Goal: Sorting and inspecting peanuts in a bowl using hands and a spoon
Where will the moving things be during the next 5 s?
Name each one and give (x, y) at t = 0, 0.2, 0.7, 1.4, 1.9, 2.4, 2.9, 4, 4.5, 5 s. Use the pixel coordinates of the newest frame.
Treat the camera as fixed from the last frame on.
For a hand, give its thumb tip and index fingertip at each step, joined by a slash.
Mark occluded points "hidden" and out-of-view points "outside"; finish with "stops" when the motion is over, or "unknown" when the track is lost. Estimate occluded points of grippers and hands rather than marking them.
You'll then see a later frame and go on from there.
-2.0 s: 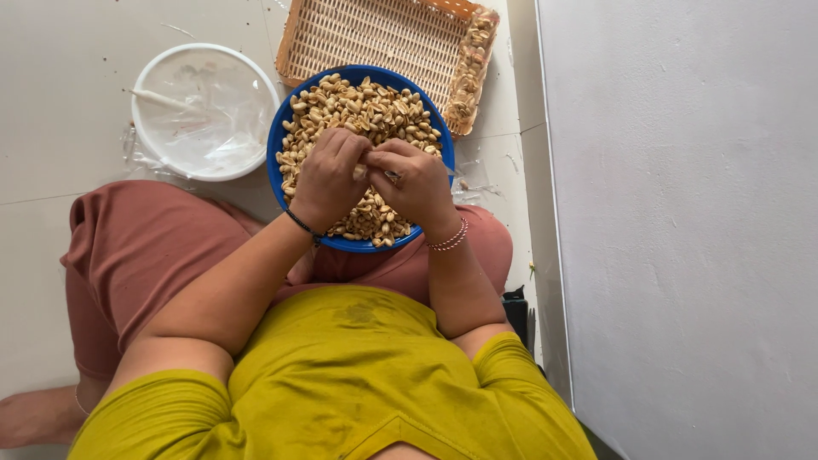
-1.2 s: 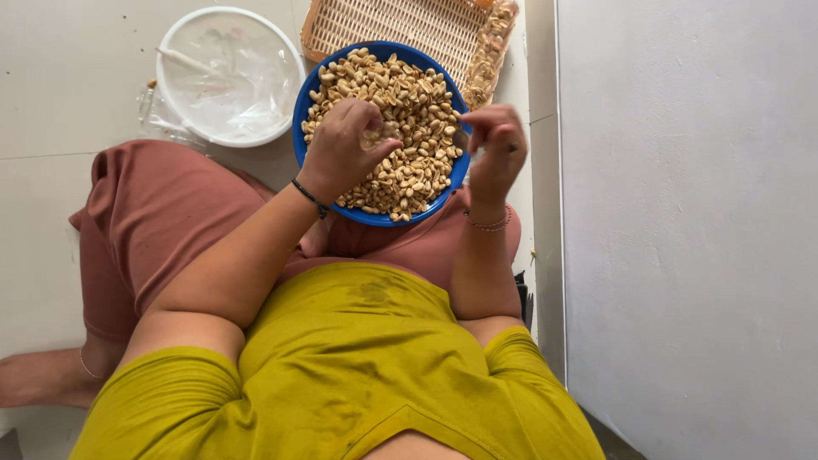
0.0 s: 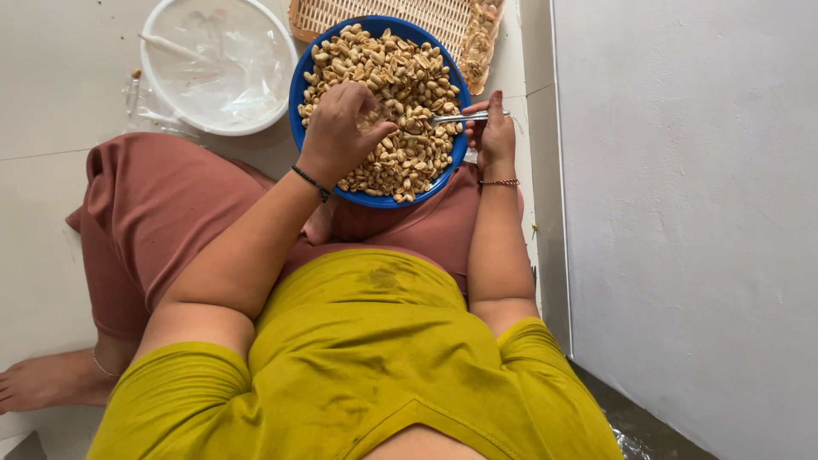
metal spoon: (450, 119) (457, 116) (456, 110) (440, 108) (410, 123) (411, 133) (482, 124) (461, 111) (452, 111) (447, 126)
small clear plastic peanut bag: (372, 120) (370, 116) (386, 112) (401, 116) (393, 131) (388, 132) (385, 120) (387, 121) (388, 123) (376, 104)
left hand: (394, 124)/(369, 114) (390, 125)/(364, 111) (395, 124)/(375, 108) (414, 126)/(397, 111) (414, 139)/(394, 123) (410, 139)/(389, 117) (404, 129)/(379, 116) (406, 135)/(384, 117) (407, 137)/(383, 115) (378, 121)/(384, 105)
right hand: (498, 89)/(466, 112) (511, 90)/(476, 110) (521, 83)/(478, 103) (448, 78)/(432, 104) (404, 97)/(415, 121) (412, 118)/(421, 135) (512, 97)/(494, 118) (510, 84)/(477, 107) (508, 85)/(476, 107) (463, 133)/(452, 131)

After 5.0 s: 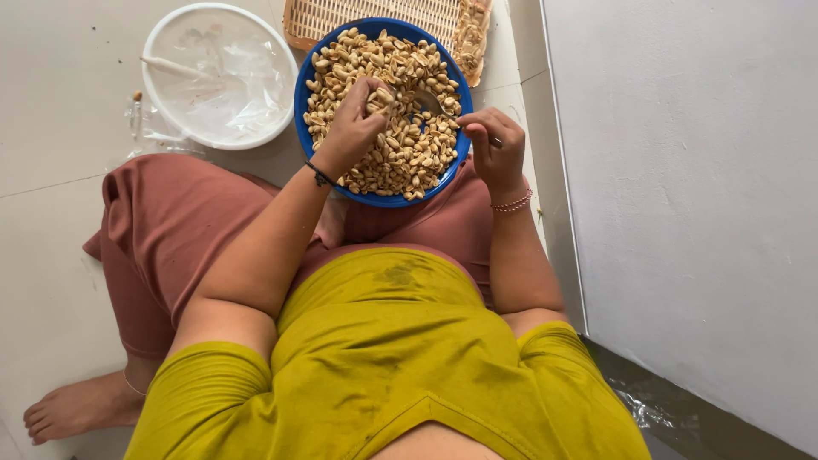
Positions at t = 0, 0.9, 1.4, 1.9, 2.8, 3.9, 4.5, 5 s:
metal spoon: (454, 118) (459, 112) (455, 111) (449, 115) (450, 126) (523, 110) (524, 120) (526, 123)
small clear plastic peanut bag: (380, 102) (417, 112) (424, 117) (415, 126) (421, 134) (473, 71) stops
left hand: (383, 119)/(387, 102) (413, 110)/(411, 97) (420, 117)/(418, 107) (413, 114)/(411, 111) (419, 114)/(419, 122) (362, 83)/(358, 77) (356, 84)/(352, 79) (347, 77)/(343, 73)
right hand: (471, 123)/(459, 122) (419, 110)/(420, 102) (415, 117)/(421, 109) (413, 119)/(415, 108) (417, 128)/(420, 119) (472, 71)/(473, 76) (468, 80)/(473, 69) (464, 83)/(478, 65)

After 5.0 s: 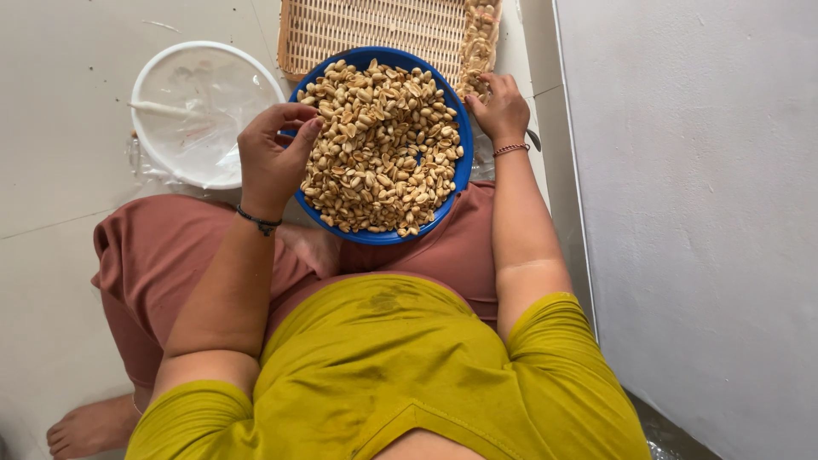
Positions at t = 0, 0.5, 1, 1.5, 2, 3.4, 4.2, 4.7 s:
metal spoon: (533, 138) (536, 147) (538, 157) (543, 164) hidden (457, 177) (458, 182) (459, 184)
small clear plastic peanut bag: hidden hidden hidden (217, 112) (326, 153) (358, 179) (366, 176) (365, 177)
left hand: (319, 119)/(316, 115) (237, 116)/(205, 92) (273, 116)/(239, 110) (205, 105)/(203, 90) (293, 146)/(291, 138) (353, 177)/(347, 184) (377, 176)/(371, 153) (377, 171)/(369, 157)
right hand: (466, 96)/(480, 77) (476, 83)/(489, 77) (492, 90)/(494, 92) (507, 98)/(504, 102) (369, 150)/(365, 134) (373, 180)/(362, 188) (377, 178)/(363, 170) (367, 180)/(363, 175)

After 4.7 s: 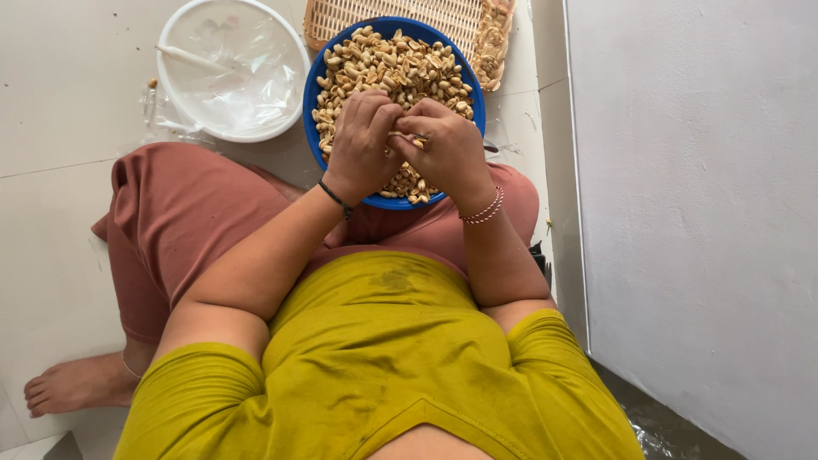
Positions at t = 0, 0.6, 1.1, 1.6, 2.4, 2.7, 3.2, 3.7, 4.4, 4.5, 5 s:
metal spoon: (486, 146) (488, 117) (490, 94) (483, 104) (464, 112) (475, 107) (477, 111) (423, 132) (488, 111) (477, 112) (463, 116)
small clear plastic peanut bag: (395, 135) (384, 130) (375, 122) (375, 119) (384, 125) (394, 119) (412, 121) (401, 131) (390, 123) stops
left hand: (404, 133)/(400, 117) (412, 129)/(388, 122) (397, 120)/(376, 115) (397, 118)/(377, 112) (404, 125)/(383, 122) (409, 128)/(389, 119) (421, 120)/(406, 120) (424, 125)/(400, 126) (409, 129)/(380, 121) (409, 129)/(380, 121) (413, 130)/(387, 119)
right hand: (398, 137)/(394, 131) (423, 113)/(417, 110) (515, 89)/(494, 91) (518, 88)/(485, 101) (509, 83)/(477, 105) (535, 78)/(495, 101) (535, 78)/(487, 100) (425, 129)/(419, 127) (513, 91)/(493, 105) (503, 90)/(484, 106) (492, 96)/(471, 110)

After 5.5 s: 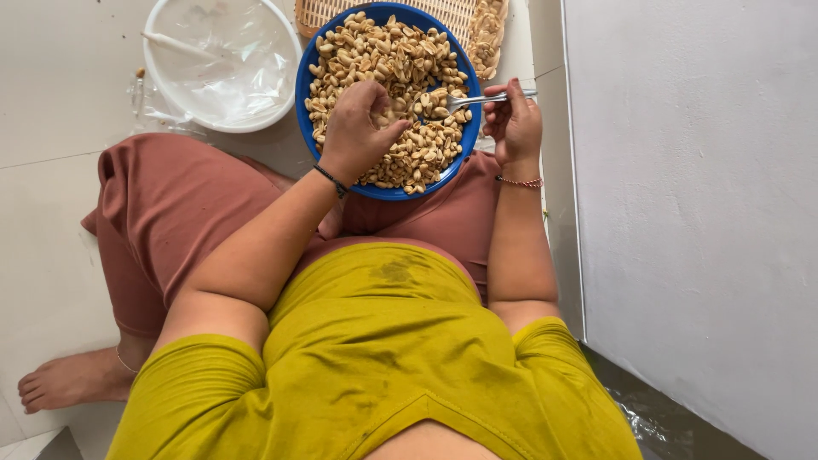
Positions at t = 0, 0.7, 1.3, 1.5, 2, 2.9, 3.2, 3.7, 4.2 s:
metal spoon: (473, 100) (445, 103) (435, 113) (449, 117) (444, 128) (457, 109) (481, 93) (487, 88) (459, 104)
small clear plastic peanut bag: (386, 115) (392, 116) (397, 121) (396, 122) (394, 127) (377, 108) (385, 104) (385, 100) (388, 87)
left hand: (410, 124)/(381, 113) (407, 121)/(386, 113) (411, 131)/(410, 92) (416, 128)/(405, 107) (415, 138)/(404, 115) (397, 125)/(389, 94) (380, 127)/(393, 96) (380, 117)/(392, 86) (401, 103)/(391, 72)
right hand: (515, 79)/(487, 91) (470, 76)/(447, 93) (450, 98)/(440, 104) (463, 104)/(454, 111) (458, 120)/(446, 126) (488, 91)/(466, 102) (529, 81)/(501, 90) (537, 109)/(502, 93) (466, 81)/(455, 63)

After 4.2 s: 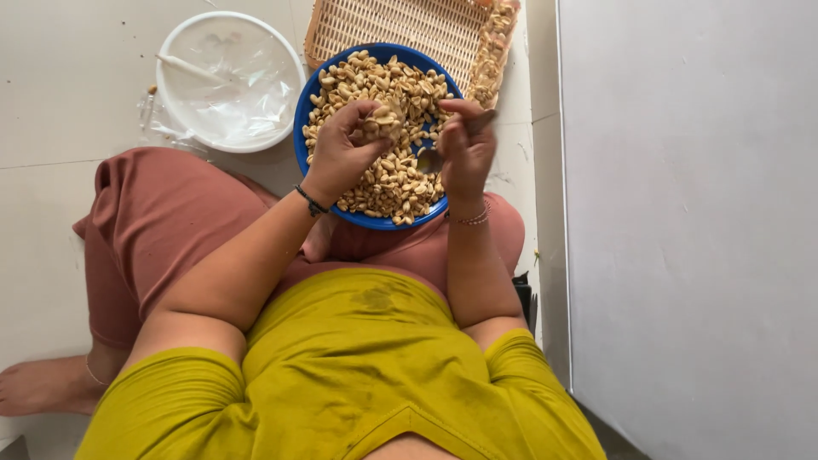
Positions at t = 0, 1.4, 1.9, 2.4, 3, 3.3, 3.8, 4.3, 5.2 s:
metal spoon: (447, 143) (440, 130) (436, 133) (435, 136) (491, 138) (511, 139) (538, 140) (539, 143) (533, 152)
small clear plastic peanut bag: (381, 123) (390, 137) (393, 147) (398, 153) (484, 114) (484, 108) (483, 106) (477, 110) (477, 111)
left hand: (393, 139)/(385, 109) (403, 137)/(404, 112) (398, 127)/(397, 126) (405, 137)/(397, 134) (386, 139)/(383, 122) (342, 131)/(343, 125) stops
right hand: (455, 123)/(446, 105) (405, 131)/(405, 123) (404, 131)/(404, 125) (409, 129)/(400, 127) (504, 116)/(509, 115) (494, 102)/(494, 109) (488, 104)/(490, 106) (486, 110)/(486, 114) (482, 122)/(482, 108)

